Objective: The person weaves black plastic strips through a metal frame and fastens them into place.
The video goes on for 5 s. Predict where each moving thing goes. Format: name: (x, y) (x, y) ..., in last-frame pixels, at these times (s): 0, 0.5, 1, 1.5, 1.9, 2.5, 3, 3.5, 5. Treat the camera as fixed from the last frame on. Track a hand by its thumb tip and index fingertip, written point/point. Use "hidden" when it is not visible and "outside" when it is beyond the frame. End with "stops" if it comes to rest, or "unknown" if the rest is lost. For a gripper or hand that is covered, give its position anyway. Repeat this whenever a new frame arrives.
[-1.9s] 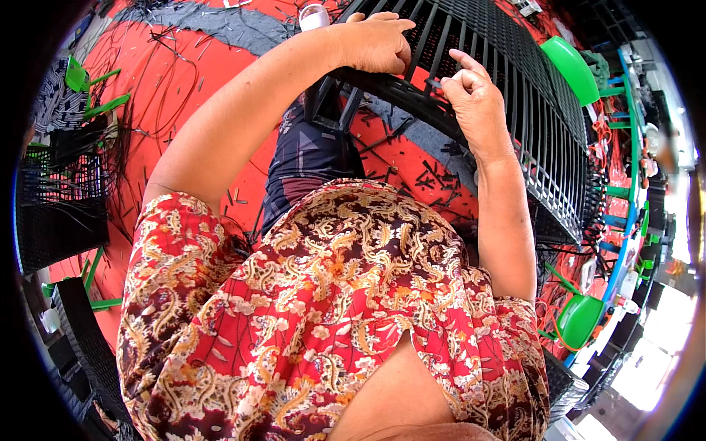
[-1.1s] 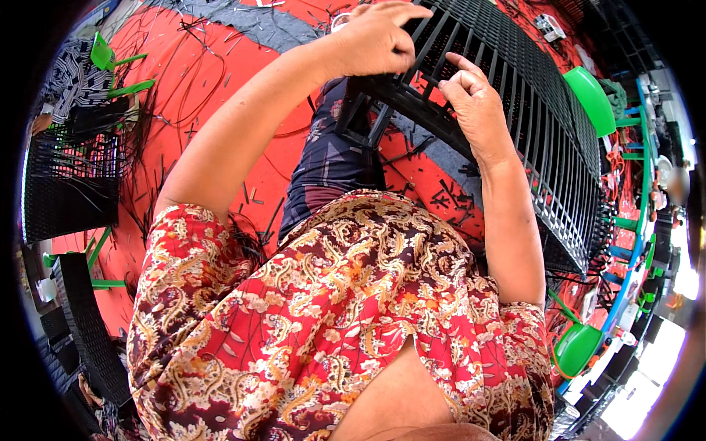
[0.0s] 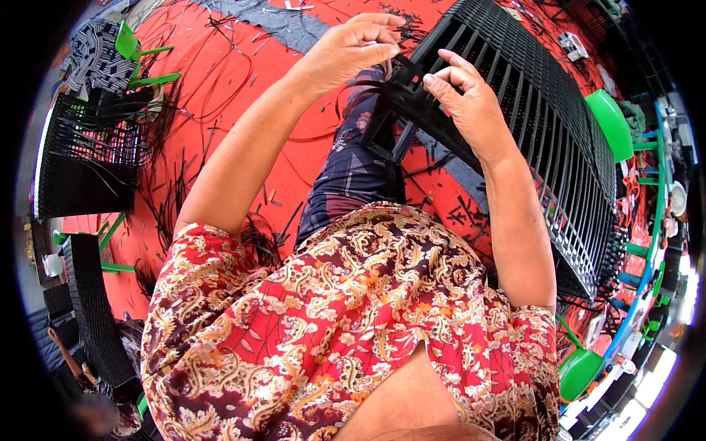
black plastic strip: (406, 64) (427, 81) (422, 89) (405, 82) hidden hidden hidden hidden hidden
black plastic strip: hidden hidden hidden hidden hidden hidden hidden (593, 244) (570, 263)
left hand: (393, 52)/(399, 53) (392, 73)/(395, 68) (391, 75)/(396, 71) (386, 64)/(386, 69) (177, 108)/(175, 103) (299, 53)/(301, 56) (277, 43)/(276, 50) outside (531, 263)/(543, 265)
right hand: (428, 83)/(430, 84) (453, 83)/(447, 100) (443, 91)/(438, 105) (437, 106)/(448, 86) (526, 230)/(535, 223) (566, 262)/(574, 259) (555, 260)/(557, 260) (543, 261)/(556, 259) (552, 310)/(560, 310)

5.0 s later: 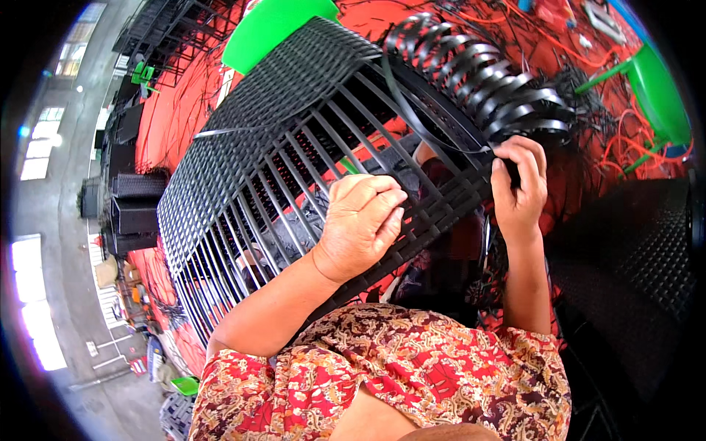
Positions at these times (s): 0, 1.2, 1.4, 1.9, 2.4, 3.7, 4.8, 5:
black plastic strip: (425, 132) (526, 150) (531, 153) (551, 161) (550, 152) (615, 124) (401, 188) (404, 215)
left hand: (397, 212)/(403, 197) (396, 54)/(398, 50) (397, 45)/(399, 45) (417, 58)/(413, 44) (397, 43)/(404, 41) (383, 39)/(388, 36) (252, 215)/(276, 191) (285, 224)/(304, 204)
right hand: (498, 163)/(500, 151) (512, 149)/(507, 147) (519, 152)/(514, 150) (542, 160)/(533, 157) (579, 159)/(565, 137) unknown

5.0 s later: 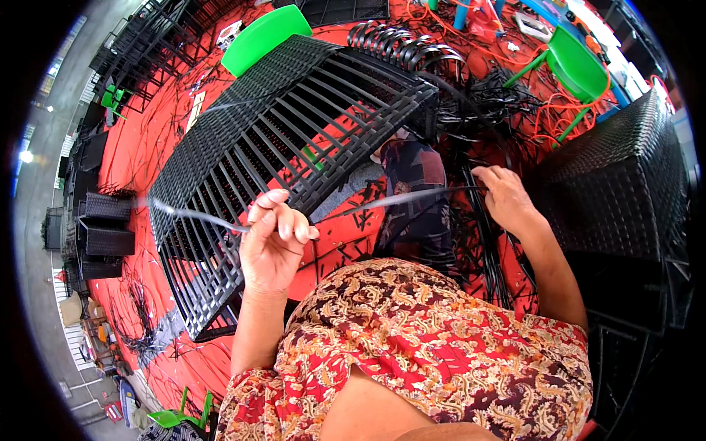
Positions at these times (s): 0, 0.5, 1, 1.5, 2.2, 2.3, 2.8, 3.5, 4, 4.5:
black plastic strip: (381, 202) (291, 227) (270, 289) (285, 272) (276, 287) (280, 285) (304, 244) (287, 203) (409, 114) (438, 73)
left hand: (265, 210)/(284, 190) (374, 243)/(388, 228) (323, 259)/(350, 255) (248, 246)/(282, 237) (243, 255)/(277, 250) (248, 250)/(281, 248) (271, 216)/(317, 216) (407, 196)/(410, 189) (397, 144)/(393, 139) (407, 104)/(401, 106)
right hand: (490, 192)/(477, 173) (341, 257)/(314, 215) (503, 131)/(503, 92) (455, 148)/(451, 113) (457, 159)/(456, 115) (460, 159)/(457, 115) (477, 134)/(481, 108) (316, 189)/(295, 170) (433, 106)/(433, 104) (461, 81)/(460, 83)

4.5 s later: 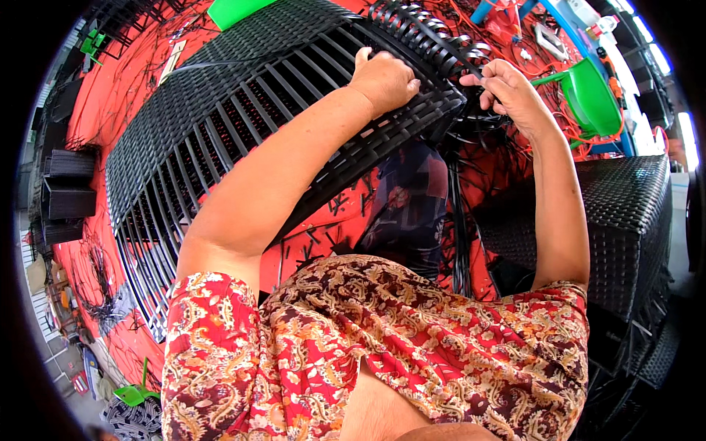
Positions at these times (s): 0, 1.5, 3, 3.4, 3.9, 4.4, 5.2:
black plastic strip: (458, 61) (457, 86) (389, 85) (401, 81) (367, 73) (361, 103) (337, 117)
left hand: (413, 86)/(405, 85) (402, 98)/(395, 92) (368, 105)/(359, 99) (374, 102)/(372, 92) (370, 88)/(372, 90) (352, 113)/(350, 109) (327, 130)/(326, 125)
right hand: (484, 77)/(481, 79) (477, 84)/(479, 89) (414, 78)/(415, 77) (433, 72)/(439, 79) (379, 75)/(371, 67) (366, 96)/(380, 98) (343, 111)/(355, 113)

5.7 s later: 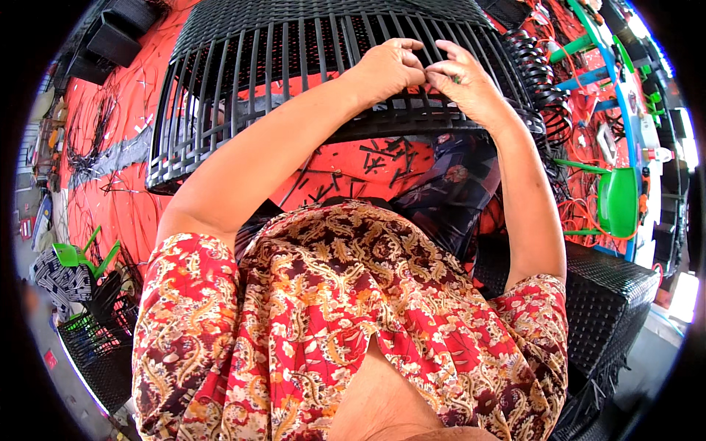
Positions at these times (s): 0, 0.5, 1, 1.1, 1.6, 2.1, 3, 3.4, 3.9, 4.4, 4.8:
black plastic strip: (426, 79) (410, 84) (411, 87) (411, 83) (387, 82) (388, 91) (396, 84) (400, 81) (394, 67) (380, 82) (365, 84)
left hand: (425, 85)/(427, 84) (391, 114)/(392, 105) (403, 94)/(403, 91) (404, 90)/(405, 89) (364, 89)/(360, 84) (365, 90)/(358, 84) (370, 91)/(370, 87) (363, 91)/(377, 78) (377, 78)/(381, 75) (365, 90)/(355, 87) (359, 86)/(352, 91)
right hand: (431, 78)/(429, 71) (424, 77)/(429, 83) (415, 85)/(420, 87) (417, 79)/(418, 76) (400, 72)/(410, 80) (401, 79)/(409, 87) (410, 74)/(414, 87) (417, 68)/(408, 71) (392, 79)/(393, 82) (386, 80)/(388, 79) (372, 88)/(372, 80)

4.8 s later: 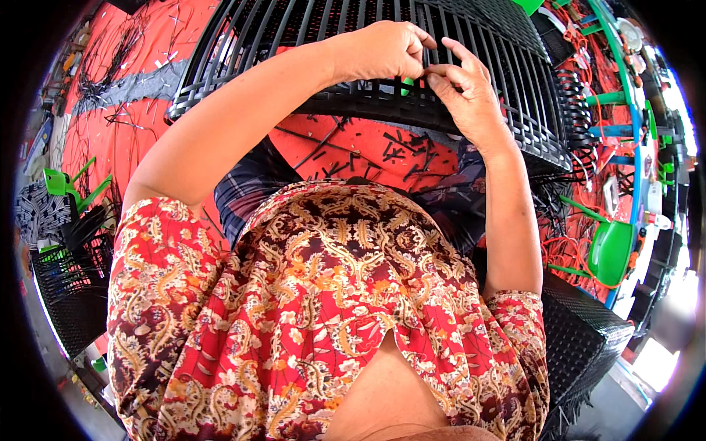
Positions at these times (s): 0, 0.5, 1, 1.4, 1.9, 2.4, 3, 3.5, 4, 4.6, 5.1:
black plastic strip: (425, 75) (417, 79) (410, 79) (385, 62) (407, 78) (387, 74) (392, 67) (365, 45) (361, 58) (334, 51) (322, 51)
left hand: (420, 76)/(410, 78) (388, 74)/(384, 67) (400, 75)/(397, 76) (357, 60)/(357, 53) (395, 77)/(393, 74) (351, 69)/(346, 67) (377, 68)/(376, 65) (345, 37)/(342, 38) (347, 58)/(345, 61) (307, 54)/(309, 48) (302, 53)/(305, 51)
right hand: (430, 81)/(431, 73) (437, 74)/(435, 81) (422, 73)/(424, 73) (401, 62)/(405, 73) (414, 72)/(418, 72) (413, 70)/(412, 69) (399, 64)/(404, 65) (376, 50)/(382, 53) (367, 58)/(370, 52) (343, 47)/(357, 53) (333, 48)/(337, 44)

